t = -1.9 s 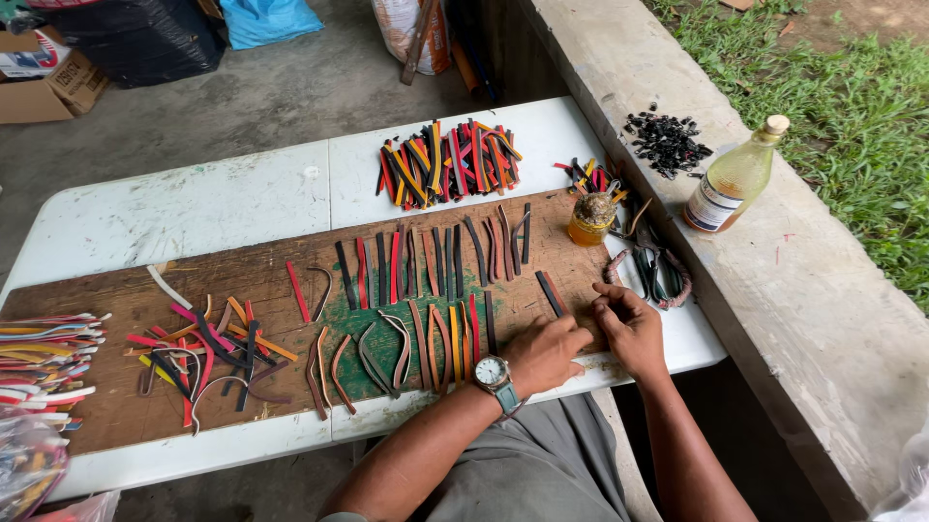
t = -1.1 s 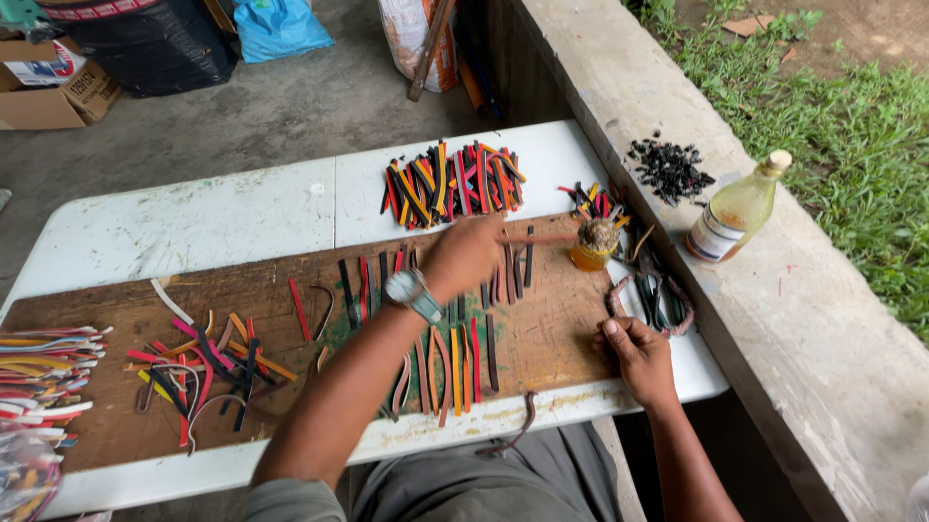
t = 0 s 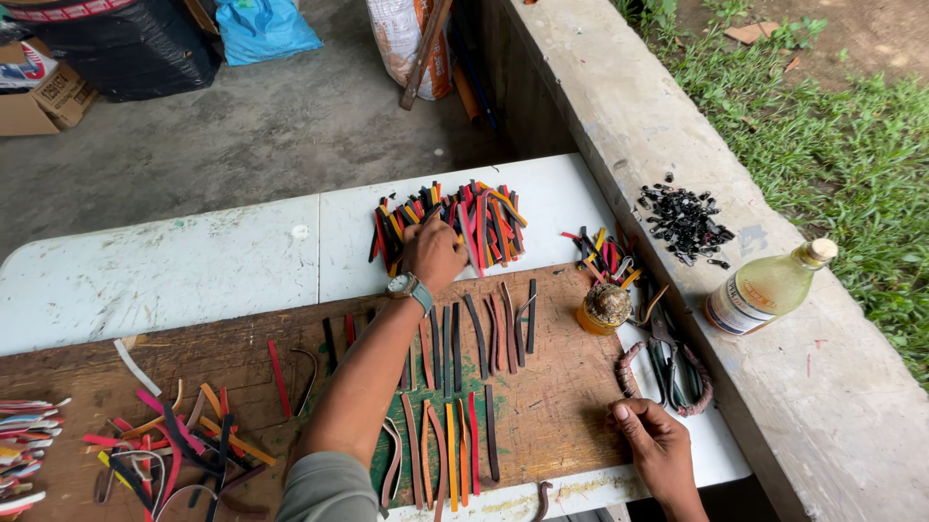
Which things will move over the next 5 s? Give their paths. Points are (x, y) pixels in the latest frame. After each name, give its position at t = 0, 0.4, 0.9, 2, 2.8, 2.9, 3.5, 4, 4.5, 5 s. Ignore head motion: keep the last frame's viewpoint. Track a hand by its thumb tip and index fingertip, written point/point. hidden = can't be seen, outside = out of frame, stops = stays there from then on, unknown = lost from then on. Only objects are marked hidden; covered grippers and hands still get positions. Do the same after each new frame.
dark brown curved strip: (543, 503) (543, 503) (543, 503) (543, 503) (538, 461) (538, 456) (534, 420) (535, 467) (484, 488) (476, 500)
black strip: hidden hidden hidden (551, 455) (441, 476) (399, 501) (412, 517) (426, 521) outside outside
left hand: (459, 249)/(453, 250) (486, 286)/(468, 231) (470, 253)/(451, 215) (446, 460)/(460, 444) (443, 484)/(451, 470) (398, 501)/(406, 496) (405, 515)/(411, 512) (407, 516)/(438, 514) outside outside/(472, 512)
right hand: (619, 412)/(612, 413) (620, 410)/(612, 411) (587, 402)/(588, 387) (613, 419)/(598, 420) outside outside/(535, 521) (540, 465)/(534, 460) (550, 497)/(544, 501) (586, 443)/(582, 434) (501, 501)/(496, 478)

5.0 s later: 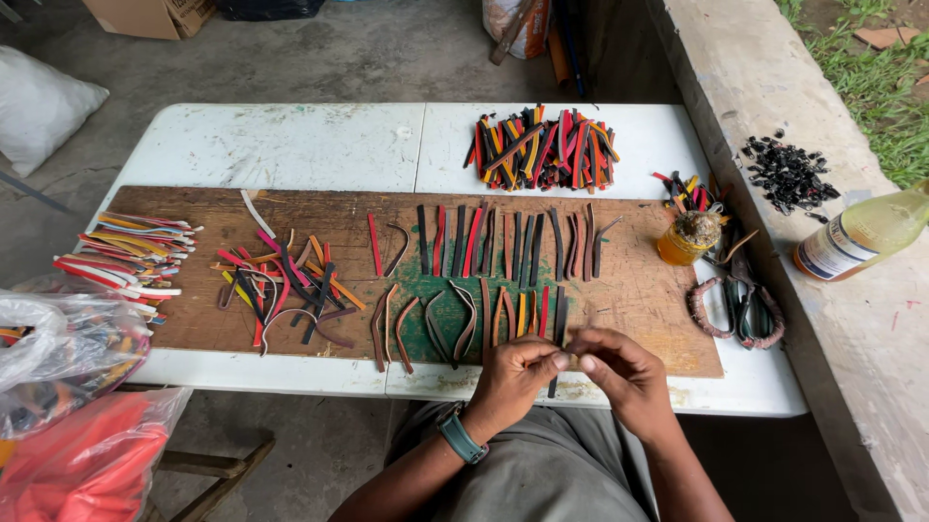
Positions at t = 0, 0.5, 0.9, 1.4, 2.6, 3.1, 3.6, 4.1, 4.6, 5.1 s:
dark brown curved strip: (569, 348) (611, 352) (643, 313) stops
black strip: (556, 362) (489, 326) (484, 324) (454, 315) (477, 318) (563, 306) (573, 308) (570, 307) stops
yellow strip: (521, 315) (521, 315) (521, 315) (521, 315) (543, 270) (593, 304) (580, 308) (581, 307) (578, 307) (584, 300)
left hand: (568, 359)/(564, 358) (498, 343)/(497, 328) (484, 337)/(486, 322) (460, 330)/(462, 314) (482, 328)/(482, 309) (560, 338)/(564, 302) (569, 338)/(580, 296) (568, 339)/(577, 295) (565, 340)/(572, 292) (566, 336)/(569, 284)
right hand: (588, 360)/(585, 341) (598, 318)/(599, 302) (565, 305)/(550, 295) (557, 312)/(538, 303) (574, 296)/(564, 281) (597, 327)/(586, 320) (585, 344)/(578, 315) (583, 346)/(576, 316) (582, 345)/(575, 315) (581, 352)/(581, 314)

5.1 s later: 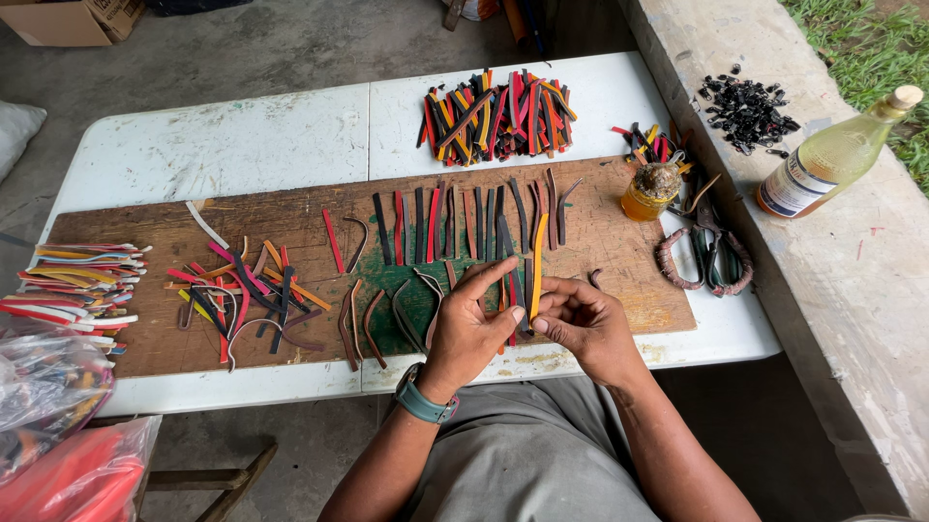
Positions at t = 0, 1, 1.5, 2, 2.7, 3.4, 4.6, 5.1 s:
black strip: (515, 276) (520, 278) (521, 281) (519, 280) (527, 295) (524, 312) (524, 316) (523, 322)
yellow strip: (537, 271) (537, 273) (537, 282) (532, 280) (538, 295) (533, 312) (531, 323) (530, 333)
left hand: (518, 310)/(516, 258) (524, 323)/(525, 263) (525, 320)/(527, 269) (526, 314)/(524, 271) (526, 308)/(533, 288) (523, 308)/(515, 266) (528, 309)/(525, 280) (520, 308)/(523, 285)
right hand: (539, 324)/(536, 286) (536, 333)/(544, 298) (544, 328)/(552, 293) (547, 320)/(557, 297) (542, 318)/(553, 290) (536, 333)/(546, 293) (536, 316)/(550, 294) (541, 313)/(546, 277)

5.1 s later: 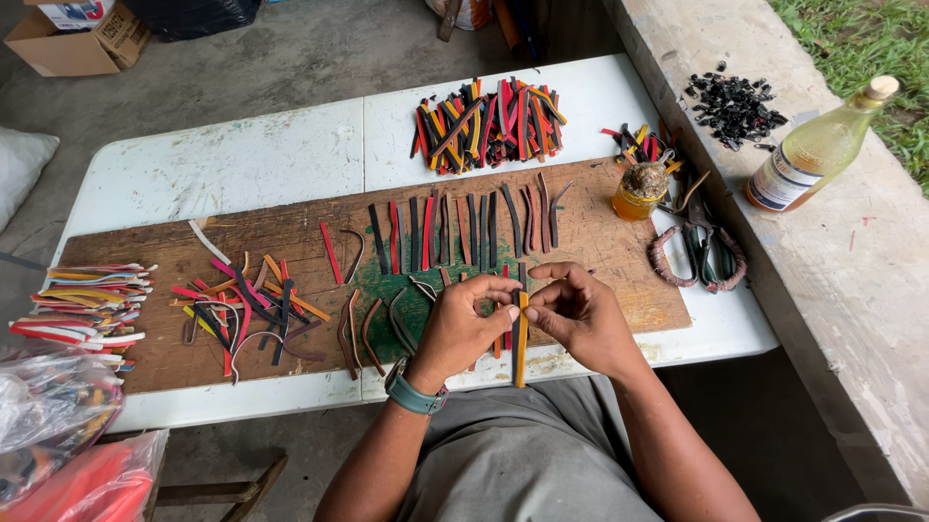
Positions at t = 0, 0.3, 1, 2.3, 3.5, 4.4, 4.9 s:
black strip: (515, 326) (520, 330) (520, 330) (526, 342) (532, 303) (474, 116) (474, 128)
yellow strip: (523, 336) (527, 339) (527, 339) (533, 343) (539, 302) (480, 115) (480, 127)
left hand: (512, 312)/(514, 290) (514, 305)/(516, 278) (518, 300)/(520, 291) (525, 311)/(525, 296) (531, 299)/(514, 274) (469, 131)/(469, 125) (440, 152)/(427, 130)
right hand: (532, 316)/(536, 281) (534, 304)/(547, 287) (537, 305)/(533, 293) (541, 313)/(541, 306) (545, 317)/(544, 307) (663, 265)/(654, 261) (652, 266)/(645, 256)

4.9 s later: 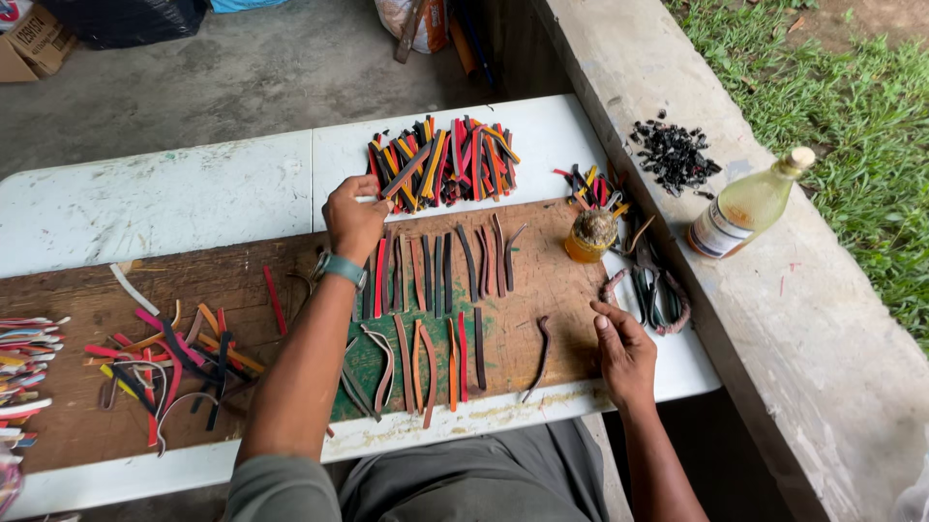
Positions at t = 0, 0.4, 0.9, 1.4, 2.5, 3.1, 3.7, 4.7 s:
orange strip: (453, 365) (453, 365) (453, 365) (453, 365) (443, 380) (486, 419) (525, 399) (588, 299)
left hand: (389, 202)/(375, 180) (359, 356)/(362, 338) (461, 507)/(455, 491) (420, 441)/(415, 421) (401, 416)/(388, 395) (457, 434)/(455, 425) (413, 438)/(408, 431) (270, 360)/(262, 348)
right hand: (600, 322)/(594, 311) (604, 325)/(596, 310) (593, 327)/(585, 319) (590, 328)/(584, 322) (434, 348)/(441, 342) (522, 443)/(510, 393) (532, 408)/(519, 406) (586, 327)/(580, 312)

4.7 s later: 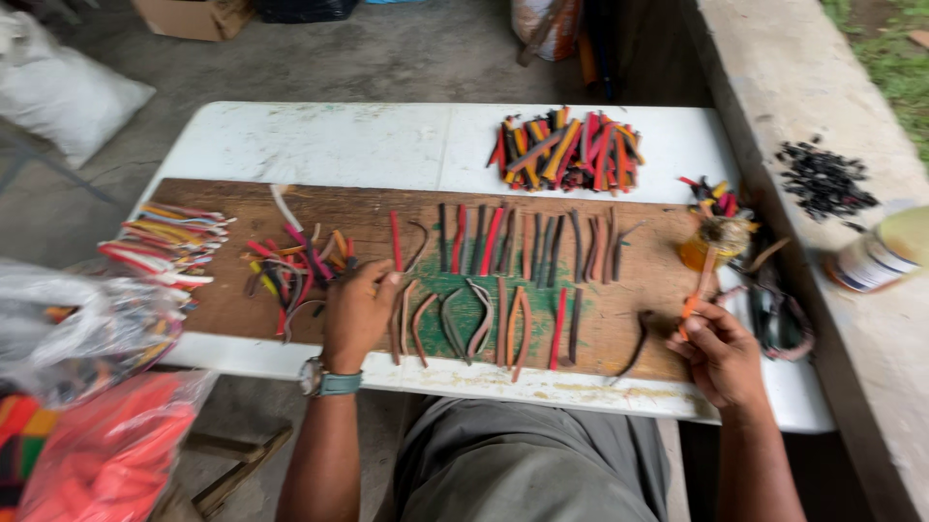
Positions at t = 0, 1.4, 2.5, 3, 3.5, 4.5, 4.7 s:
dark brown curved strip: (642, 342) (642, 342) (642, 342) (642, 329) (648, 348) (605, 345) (599, 312)
orange strip: (697, 294) (693, 292) (686, 300) (694, 297) (695, 294) (708, 309) (627, 306)
left hand: (395, 275)/(388, 265) (477, 313)/(474, 312) (624, 445)/(613, 435) (630, 375)/(641, 373) (614, 366)/(617, 368) (592, 344)/(601, 324) (598, 305)/(588, 277)
right hand: (689, 321)/(685, 305) (689, 319)/(684, 299) (678, 335)/(680, 304) (684, 327)/(686, 302) (685, 326)/(685, 302) (676, 338)/(670, 321) (614, 343)/(608, 329)

